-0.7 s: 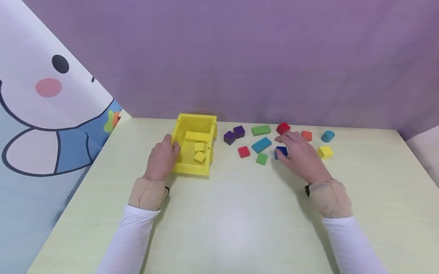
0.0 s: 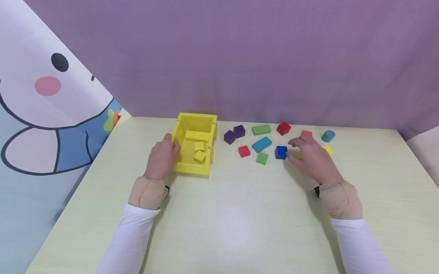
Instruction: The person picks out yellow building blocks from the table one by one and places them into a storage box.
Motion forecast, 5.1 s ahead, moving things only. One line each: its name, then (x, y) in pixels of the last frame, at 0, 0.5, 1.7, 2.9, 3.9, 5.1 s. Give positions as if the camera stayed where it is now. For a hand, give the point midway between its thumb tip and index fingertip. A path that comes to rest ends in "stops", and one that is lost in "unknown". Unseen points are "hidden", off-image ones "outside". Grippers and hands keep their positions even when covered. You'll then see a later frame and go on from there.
flat yellow square block: (300, 155) (301, 156) (301, 152) (286, 145) (266, 142) (242, 139)
right hand: (287, 151) (292, 157) (292, 154) (275, 148) (256, 144) (231, 142)

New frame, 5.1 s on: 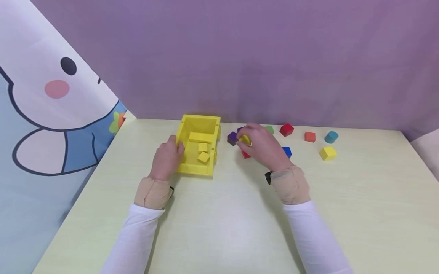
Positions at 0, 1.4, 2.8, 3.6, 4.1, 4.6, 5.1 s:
flat yellow square block: (246, 140) (219, 140) (201, 148) (193, 157) hidden hidden hidden
right hand: (235, 144) (208, 143) (192, 152) (185, 161) stops

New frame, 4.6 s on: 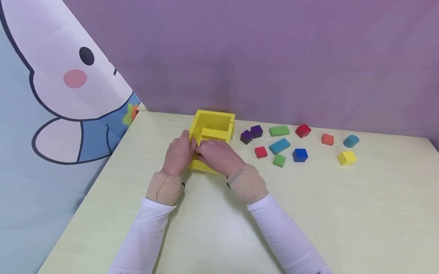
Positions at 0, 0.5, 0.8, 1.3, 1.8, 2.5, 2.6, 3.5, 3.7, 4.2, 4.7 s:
right hand: (193, 158) (195, 158) (196, 157) (194, 159) (194, 160) (204, 157) (206, 157) (232, 155) (240, 155) (257, 154) (273, 153)

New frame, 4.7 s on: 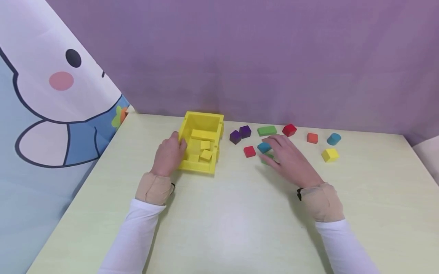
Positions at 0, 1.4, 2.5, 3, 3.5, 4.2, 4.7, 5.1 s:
yellow cube block: (331, 155) hidden (328, 153) (327, 149) (320, 144) (297, 140) (278, 137) (267, 134)
right hand: (260, 152) (310, 147) (323, 155) (321, 150) (312, 146) (290, 140) (272, 138) (260, 136)

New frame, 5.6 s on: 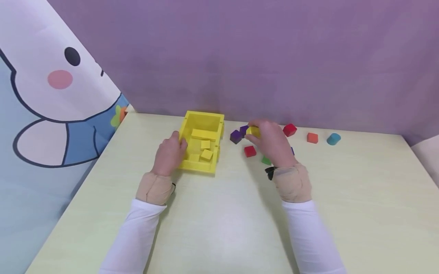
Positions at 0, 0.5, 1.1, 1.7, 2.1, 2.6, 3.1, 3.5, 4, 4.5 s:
yellow cube block: (253, 132) (239, 131) (224, 128) (211, 131) (204, 135) (197, 141) (194, 145) (193, 147) hidden hidden
right hand: (246, 134) (231, 131) (217, 129) (203, 134) (196, 138) (190, 144) (189, 148) stops

